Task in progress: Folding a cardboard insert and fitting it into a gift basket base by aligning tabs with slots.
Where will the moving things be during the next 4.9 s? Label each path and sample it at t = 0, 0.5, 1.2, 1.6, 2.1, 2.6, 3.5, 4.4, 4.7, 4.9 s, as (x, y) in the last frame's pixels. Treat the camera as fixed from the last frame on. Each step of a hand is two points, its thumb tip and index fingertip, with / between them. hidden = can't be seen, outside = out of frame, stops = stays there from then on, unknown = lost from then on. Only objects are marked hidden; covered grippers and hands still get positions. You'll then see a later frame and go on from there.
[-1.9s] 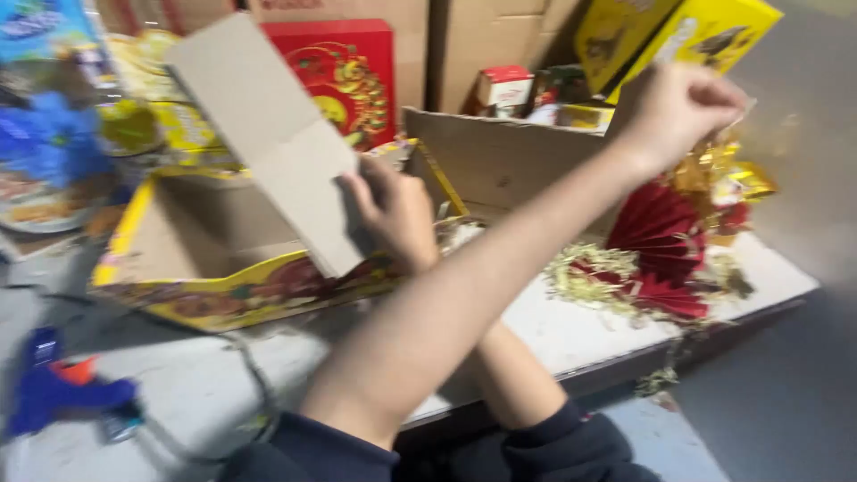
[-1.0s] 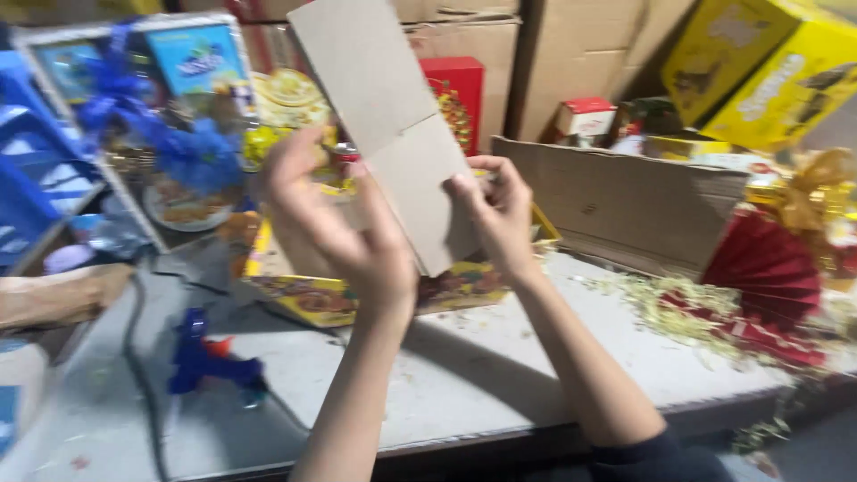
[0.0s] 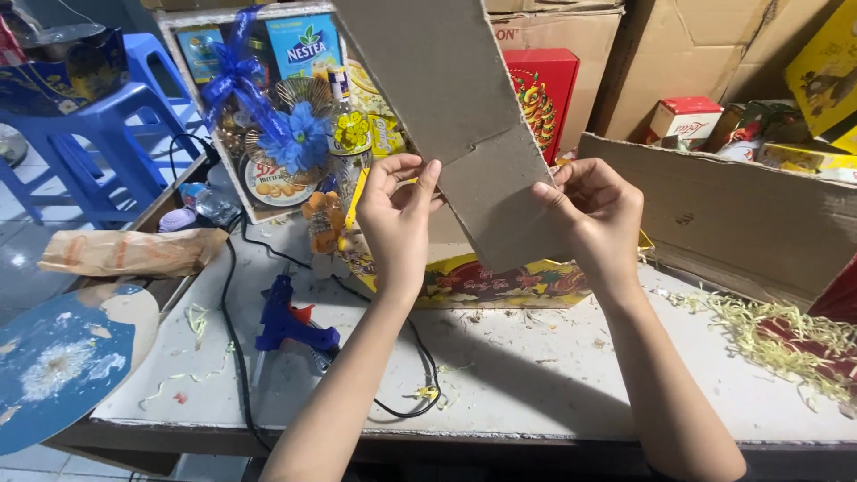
slotted brown cardboard strip: hidden (432, 115) (474, 272) (504, 270) (492, 261) (452, 223) (484, 166) (505, 259) (480, 270) (481, 266)
slotted brown cardboard strip: (455, 127) (524, 143) (537, 232) (545, 200) stops
left hand: (436, 163)/(419, 166) (409, 142)/(398, 148) (432, 275)/(437, 271) (473, 297)/(472, 313) (491, 168)/(487, 145) (462, 162)/(471, 118) (594, 179)/(641, 154) (499, 110)/(496, 137) (509, 136)/(507, 153) (501, 136)/(485, 154)
right hand: (532, 185)/(552, 182) (571, 168)/(577, 167) (551, 198)/(539, 198) (534, 212)/(566, 244) (534, 185)/(546, 228) (526, 137)/(522, 132) (537, 71)/(544, 81) (524, 121)/(522, 125) (543, 144)/(529, 131) (527, 157)/(519, 88)

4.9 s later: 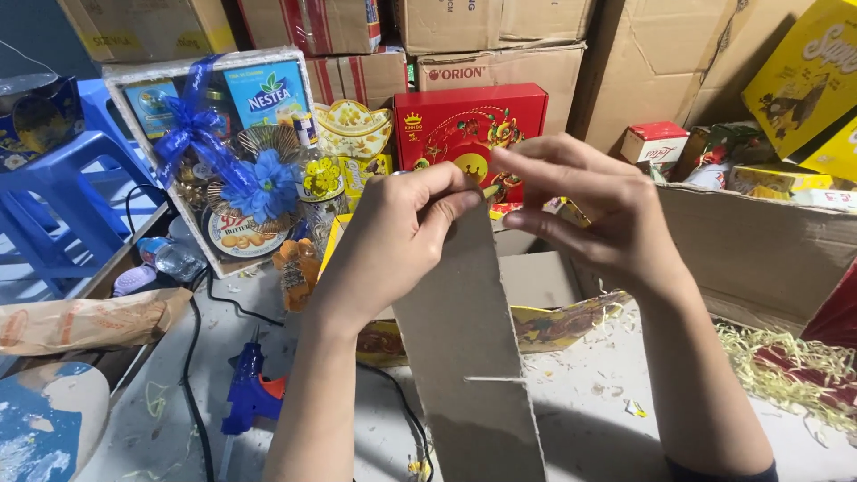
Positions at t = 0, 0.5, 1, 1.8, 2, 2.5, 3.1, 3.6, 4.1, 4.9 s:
slotted brown cardboard strip: (466, 348) (464, 348) (470, 347) (470, 343) (470, 343) (479, 345) (462, 345) (443, 346) (445, 348) (461, 344)
left hand: (477, 200)/(461, 221) (477, 216)/(482, 212) (485, 216)/(496, 218) (485, 215)/(473, 180) (479, 217)/(479, 181) (506, 225)/(505, 211) (469, 219)/(473, 163) (435, 216)/(447, 207) (443, 219)/(450, 207) (478, 220)/(478, 203)
right hand: (507, 222)/(493, 153) (488, 215)/(489, 208) (516, 214)/(507, 219) (501, 229)/(488, 198) (494, 230)/(502, 227) (517, 234)/(522, 232) (493, 230)/(485, 216) (532, 238)/(519, 230) (549, 205)/(552, 204) (489, 221)/(486, 227)

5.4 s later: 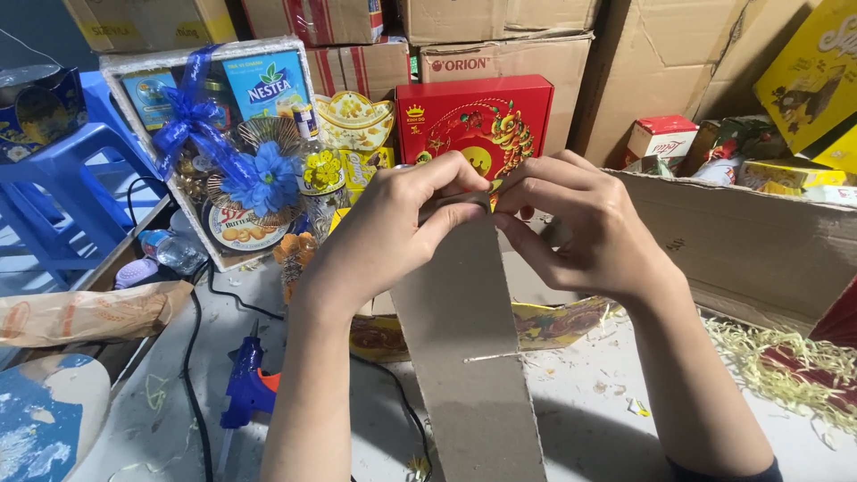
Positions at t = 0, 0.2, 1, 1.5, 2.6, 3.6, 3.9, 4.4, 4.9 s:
slotted brown cardboard strip: (463, 341) (464, 339) (444, 347) (452, 346) (454, 288) (449, 298) (447, 294) stops
left hand: (479, 214)/(479, 202) (483, 214)/(483, 200) (454, 217)/(449, 203) (465, 213)/(461, 200) (464, 182)/(462, 170) (463, 193)/(463, 185) (458, 189)/(455, 180) (439, 177)/(443, 169) (442, 178)/(450, 173)
right hand: (500, 211)/(505, 220) (503, 213)/(510, 222) (527, 201)/(530, 198) (478, 230)/(494, 239) (482, 216)/(476, 199) (521, 172)/(520, 195) (504, 182)/(510, 167) (468, 213)/(506, 130) (474, 217)/(509, 115)

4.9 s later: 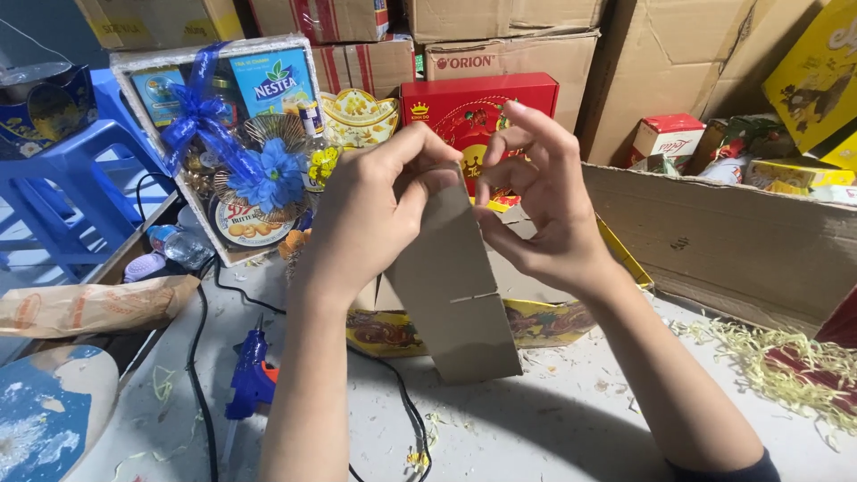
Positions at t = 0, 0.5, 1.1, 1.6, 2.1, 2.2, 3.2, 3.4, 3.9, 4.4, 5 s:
slotted brown cardboard strip: (449, 284) (444, 278) (446, 279) (456, 284) (444, 279) (442, 279) (443, 278) (443, 279) (454, 279) (470, 299) (432, 283)
left hand: (445, 174)/(452, 169) (433, 166)/(429, 159) (454, 174)/(448, 170) (469, 177)/(462, 169) (443, 168)/(440, 162) (443, 165)/(437, 163) (443, 167)/(435, 161) (442, 167)/(436, 164) (445, 167)/(450, 172) (496, 190)/(483, 193) (419, 169)/(410, 169)
right hand: (476, 213)/(511, 112) (456, 205)/(496, 120) (472, 200)/(523, 97) (495, 204)/(512, 89) (463, 206)/(512, 97) (463, 201)/(509, 102) (465, 213)/(488, 114) (466, 204)/(486, 117) (483, 193)/(481, 123) (512, 235)/(478, 137) (560, 189)/(545, 98)

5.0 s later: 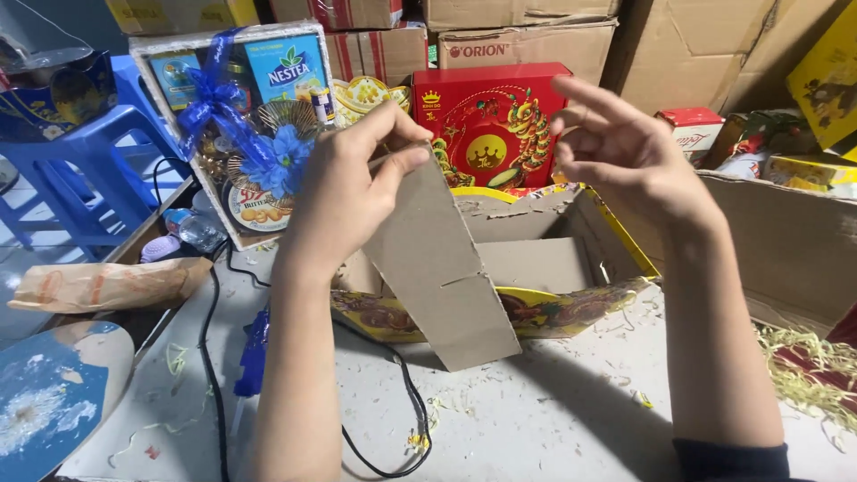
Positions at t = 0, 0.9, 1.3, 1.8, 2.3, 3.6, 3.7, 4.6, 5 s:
left hand: (428, 152)/(419, 152) (443, 153)/(437, 149) (452, 154)/(446, 148) (437, 150)/(436, 145) (434, 149)/(428, 144) (431, 145)/(426, 140) (433, 146)/(428, 140) (435, 144)/(434, 144) (423, 144)/(418, 138)
right hand: (569, 176)/(556, 84) (469, 203)/(479, 140) (473, 201)/(489, 125) (491, 216)/(474, 124) (477, 192)/(469, 138) (477, 192)/(461, 150) (470, 202)/(461, 146) (475, 221)/(453, 135) (485, 191)/(473, 126)

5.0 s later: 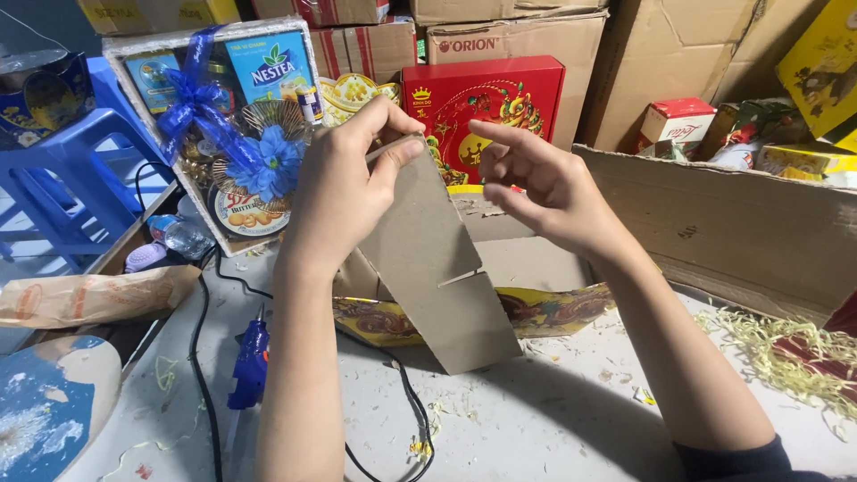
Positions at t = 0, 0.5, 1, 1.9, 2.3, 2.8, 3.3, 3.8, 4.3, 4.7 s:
right hand: (486, 191)/(471, 123) (466, 209)/(468, 118) (465, 206)/(475, 106) (483, 206)/(472, 127) (463, 216)/(467, 116) (486, 210)/(472, 115) (467, 223)/(457, 138) (451, 213)/(458, 132) (477, 199)/(457, 143) (467, 217)/(463, 219)

